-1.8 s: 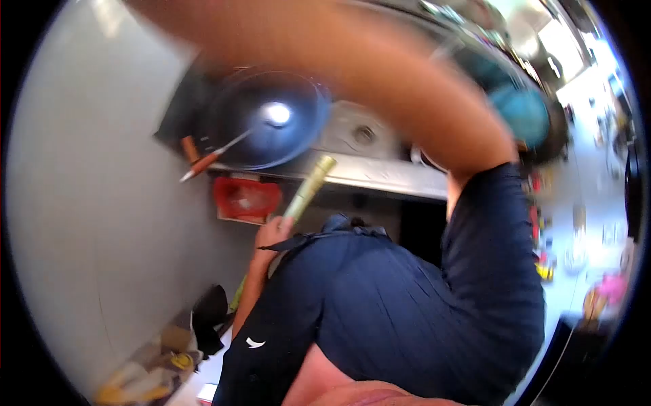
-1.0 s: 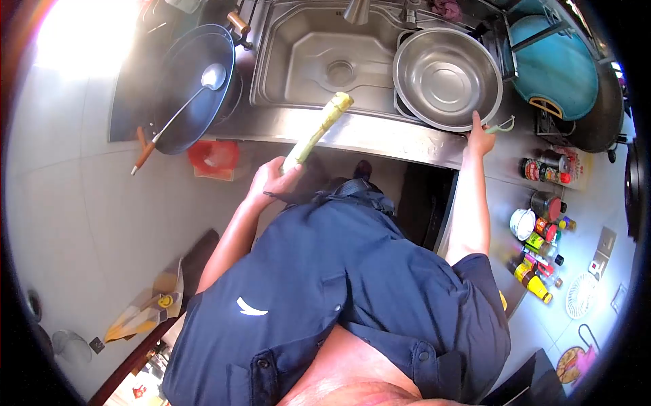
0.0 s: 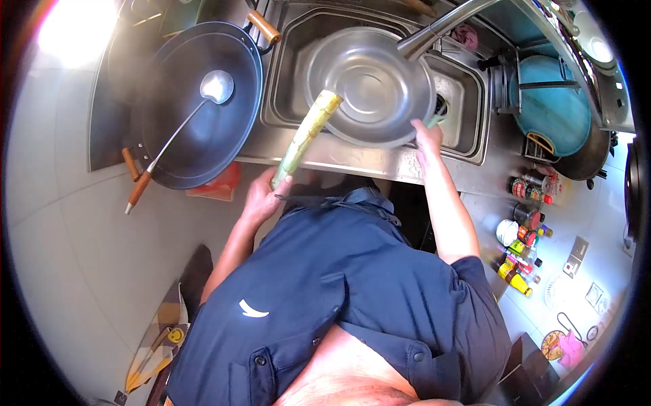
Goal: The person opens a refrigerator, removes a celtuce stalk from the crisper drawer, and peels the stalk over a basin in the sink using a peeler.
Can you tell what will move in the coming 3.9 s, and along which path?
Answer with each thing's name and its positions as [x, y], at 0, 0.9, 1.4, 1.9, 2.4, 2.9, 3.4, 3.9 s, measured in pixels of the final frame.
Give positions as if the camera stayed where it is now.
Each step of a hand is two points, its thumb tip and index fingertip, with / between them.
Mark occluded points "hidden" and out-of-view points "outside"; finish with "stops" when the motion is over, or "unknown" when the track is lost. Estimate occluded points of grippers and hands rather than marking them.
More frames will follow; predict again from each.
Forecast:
long green celtuce stalk: [292, 159] [321, 130] [329, 129] [329, 132] [315, 138] [315, 142] [309, 134] [303, 142]
round stainless steel basin: [369, 87] [351, 78] stops
pale green vegetable peeler: [435, 121] [394, 105] [335, 115] [335, 120] [339, 96] [370, 79] [369, 83] [334, 108]
left hand: [292, 179]/[284, 171] [331, 143]/[321, 142] [338, 144]/[331, 141] [332, 150]/[327, 142] [320, 153]/[315, 149] [320, 163]/[318, 154] [319, 148]/[314, 140] [312, 156]/[307, 153]
right hand: [414, 121]/[418, 115] [382, 104]/[385, 105] [346, 128]/[353, 130] [345, 130]/[349, 127] [347, 105]/[352, 108] [374, 83]/[381, 91] [364, 95]/[369, 96] [340, 122]/[344, 113]

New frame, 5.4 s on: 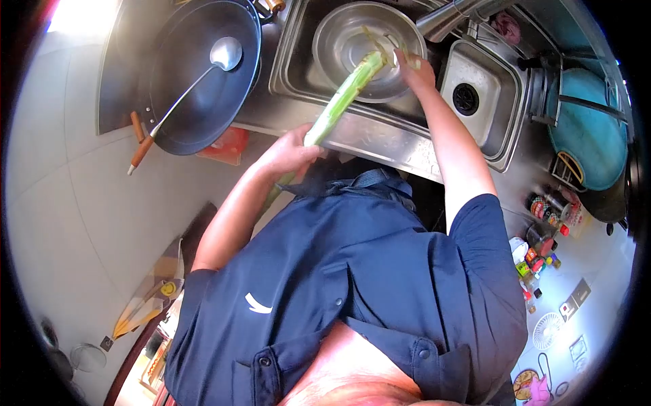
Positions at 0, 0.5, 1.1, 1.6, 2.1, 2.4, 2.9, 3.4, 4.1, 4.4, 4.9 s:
long green celtuce stalk: [323, 125] [320, 115] [325, 117] [322, 118] [325, 110] [329, 126] [323, 113] [329, 127] [328, 107] [329, 109] [317, 113]
pale green vegetable peeler: [397, 49] [394, 56] [353, 75] [400, 49] [336, 100] [392, 52] [335, 98] [407, 42] [356, 82] [347, 95] [348, 69]
left hand: [321, 149]/[324, 137] [324, 135]/[327, 125] [327, 136]/[328, 128] [325, 141]/[327, 130] [333, 126]/[332, 110] [333, 149]/[333, 126] [329, 132]/[331, 115] [333, 150]/[336, 127] [337, 125]/[338, 109] [339, 126]/[340, 111] [325, 133]/[329, 117]
right hand: [393, 53]/[400, 60] [399, 60]/[406, 57] [359, 86]/[364, 82] [398, 55]/[408, 57] [343, 112]/[349, 104] [395, 55]/[401, 62] [348, 111]/[356, 104] [408, 54]/[407, 63] [361, 97]/[365, 95] [355, 108]/[360, 101] [361, 77]/[369, 76]

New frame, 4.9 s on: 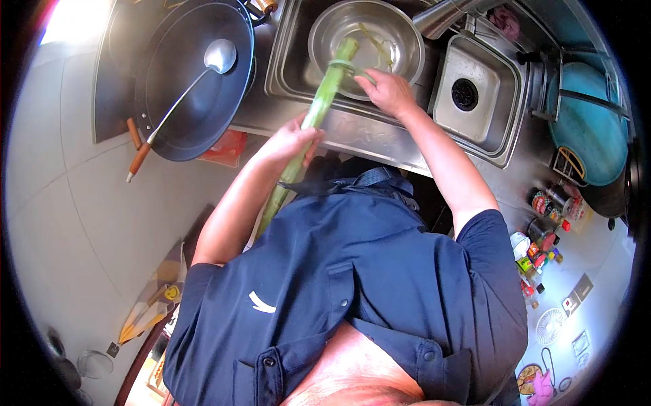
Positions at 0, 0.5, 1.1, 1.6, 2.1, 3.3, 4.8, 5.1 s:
pale green vegetable peeler: [346, 68] [362, 54] [390, 59] [385, 72] [393, 58] [389, 51] [404, 46] [398, 50]
left hand: [324, 135]/[327, 118] [318, 138]/[323, 122] [318, 135]/[324, 118] [320, 134]/[322, 119] [321, 132]/[322, 121] [312, 154]/[317, 131] [317, 154]/[322, 137] [320, 143]/[321, 131]
right hand: [359, 76]/[367, 75] [374, 60]/[382, 58] [395, 65]/[399, 73] [389, 74]/[395, 86] [394, 71]/[402, 72] [396, 57]/[404, 63] [403, 52]/[408, 58] [399, 54]/[409, 56]

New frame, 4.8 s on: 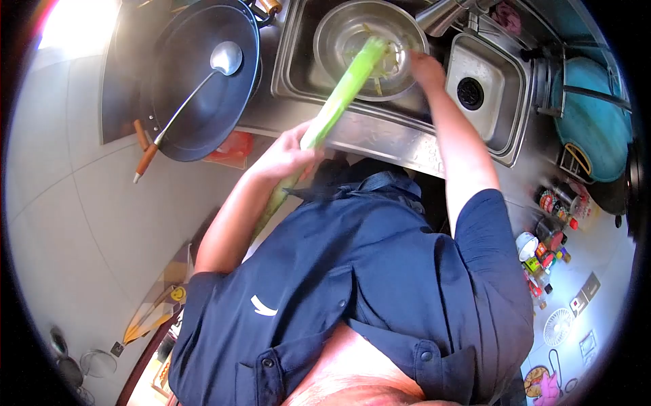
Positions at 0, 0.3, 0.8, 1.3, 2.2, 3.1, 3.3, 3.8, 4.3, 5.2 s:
long green celtuce stalk: [320, 125] [316, 120] [321, 109] [327, 111] [324, 107] [324, 110] [325, 115] [326, 124] [324, 112] [332, 125]
pale green vegetable peeler: [408, 46] [402, 49] [370, 64] [331, 109] [328, 99] [333, 101] [346, 86] [407, 53] stops
left hand: [323, 153]/[328, 136] [326, 142]/[327, 130] [332, 123]/[333, 106] [336, 127]/[337, 113] [335, 114]/[334, 112] [332, 126]/[332, 121] [333, 133]/[334, 125] [325, 152]/[330, 137] [330, 136]/[331, 111] [336, 147]/[341, 128]
right hand: [406, 51]/[412, 57] [403, 53]/[413, 56] [372, 80]/[375, 77] [341, 120]/[350, 116] [339, 111]/[344, 105] [345, 112]/[353, 107] [354, 97]/[362, 95] [407, 61]/[413, 65] [397, 67]/[405, 69] [406, 55]/[412, 60]

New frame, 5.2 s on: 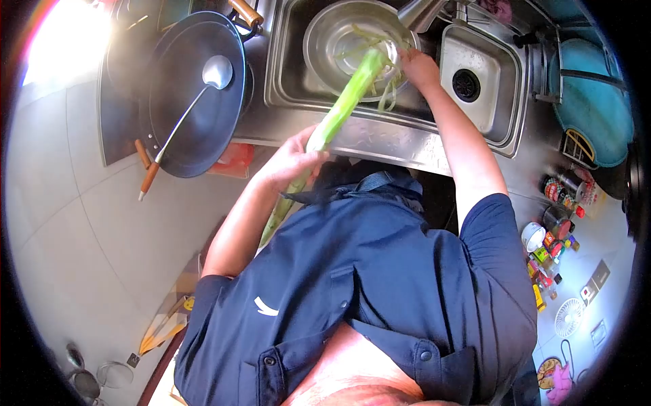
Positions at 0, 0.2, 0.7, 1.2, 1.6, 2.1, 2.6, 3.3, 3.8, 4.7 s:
long green celtuce stalk: [323, 133] [317, 122] [321, 117] [318, 127] [320, 118] [317, 119] [322, 112] [322, 125] [325, 114] [321, 113]
pale green vegetable peeler: [394, 49] [394, 46] [328, 110] [397, 46] [387, 55] [394, 56] [327, 109] [398, 47] [332, 105] [330, 107]
left hand: [329, 155]/[333, 134] [328, 138]/[329, 125] [332, 129]/[335, 110] [324, 151]/[330, 126] [325, 137]/[330, 118] [325, 137]/[328, 115] [326, 127]/[331, 114] [322, 149]/[332, 126] [325, 134]/[334, 114] [322, 127]/[330, 114]
right hand: [396, 52]/[404, 57] [394, 52]/[403, 56] [336, 124]/[343, 118] [396, 51]/[403, 57] [385, 66]/[384, 74] [397, 66]/[406, 63] [337, 122]/[341, 113] [397, 55]/[408, 54] [341, 116]/[348, 107] [339, 120]/[345, 121]

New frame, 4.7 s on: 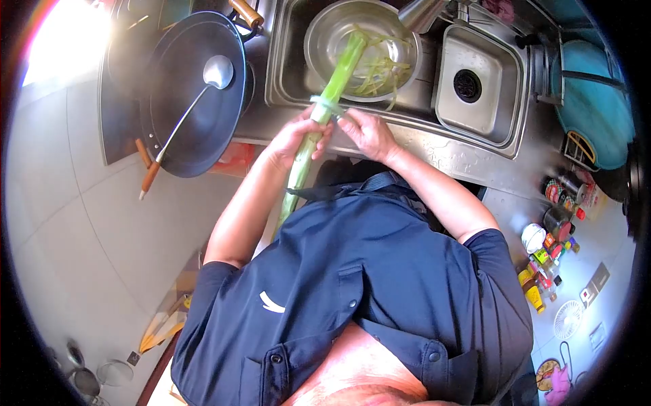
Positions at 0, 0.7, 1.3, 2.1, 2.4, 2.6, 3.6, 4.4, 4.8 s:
long green celtuce stalk: [321, 113] [320, 120] [320, 119] [316, 125] [314, 130] stops
pale green vegetable peeler: [331, 107] [375, 71] [333, 110] [357, 62] [385, 55] [384, 71] [388, 54] [391, 55] [391, 65]
left hand: [323, 127]/[331, 114] [321, 136]/[332, 119] [325, 128]/[332, 116] [315, 143]/[326, 124] [311, 153]/[324, 129] [313, 150]/[324, 119] stops
right hand: [340, 121]/[346, 121] [379, 79]/[374, 94] [340, 124]/[347, 130] [376, 68]/[380, 74] [388, 66]/[398, 73] [386, 70]/[398, 77] [389, 63]/[398, 64] [403, 69]/[406, 58] [400, 69]/[398, 56]

